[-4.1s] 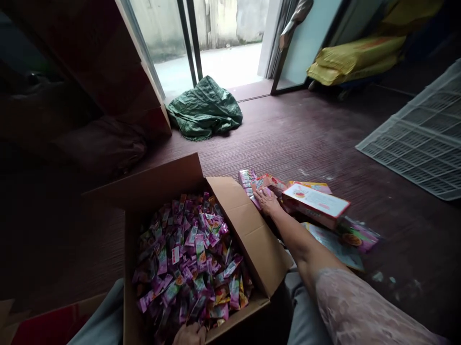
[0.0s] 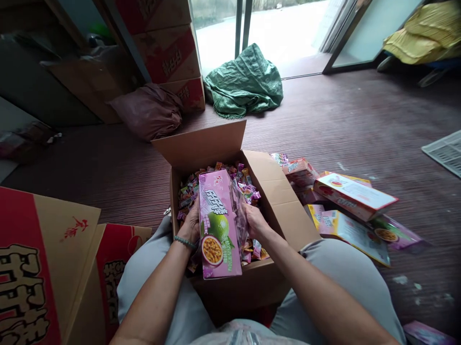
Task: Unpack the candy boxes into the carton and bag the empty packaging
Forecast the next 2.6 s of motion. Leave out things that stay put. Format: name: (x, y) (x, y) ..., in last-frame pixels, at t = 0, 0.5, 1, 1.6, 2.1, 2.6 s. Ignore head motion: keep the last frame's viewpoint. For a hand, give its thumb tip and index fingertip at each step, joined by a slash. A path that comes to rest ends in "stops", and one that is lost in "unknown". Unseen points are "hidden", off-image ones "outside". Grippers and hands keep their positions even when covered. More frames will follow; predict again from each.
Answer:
purple passion fruit candy box: hidden (215, 223) (208, 215) (218, 202) (215, 182) (206, 196)

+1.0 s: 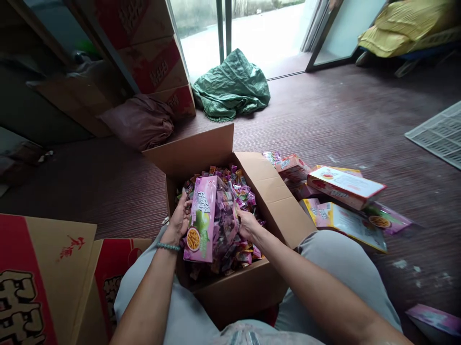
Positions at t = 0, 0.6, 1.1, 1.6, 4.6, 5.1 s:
purple passion fruit candy box: (205, 219) (212, 206) (207, 187) (200, 201) hidden hidden
right hand: (230, 202)/(234, 211) (232, 202)/(236, 207) (230, 206)/(232, 202) (221, 217)/(223, 209) unknown

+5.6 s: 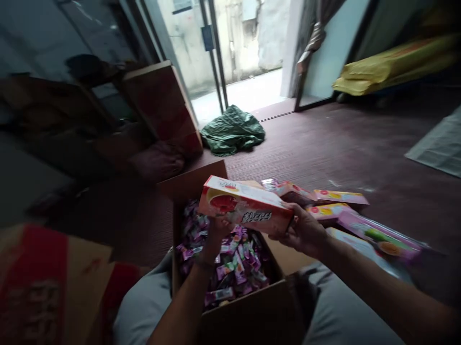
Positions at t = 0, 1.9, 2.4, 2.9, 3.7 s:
red-orange and white candy box: (246, 206) (211, 249) (198, 227) (204, 206) (214, 214)
right hand: (281, 207)/(267, 211) (224, 215)/(228, 219) (220, 211)/(219, 213) (220, 227)/(235, 191) (228, 207)/(231, 183)

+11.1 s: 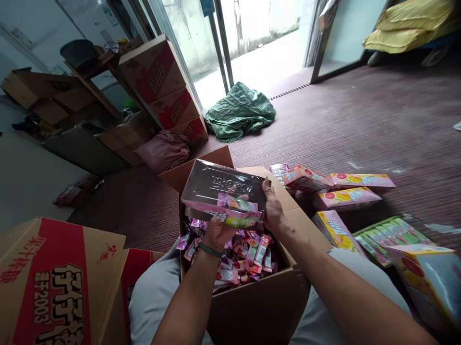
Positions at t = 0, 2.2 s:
pink and yellow grapefruit candy box: (430, 285) outside
left hand: (232, 208)/(232, 199) (279, 246)/(272, 227)
right hand: (264, 179)/(257, 181) outside

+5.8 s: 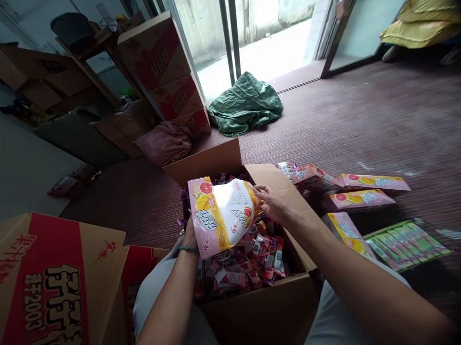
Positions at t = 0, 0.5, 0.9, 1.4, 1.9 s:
pink and yellow grapefruit candy box: (223, 216) (214, 199) (222, 200) (227, 201) (219, 204)
right hand: (250, 191)/(255, 189) (240, 219)/(240, 190) (257, 214)/(254, 176) (254, 205)/(252, 169) (256, 209)/(253, 169)

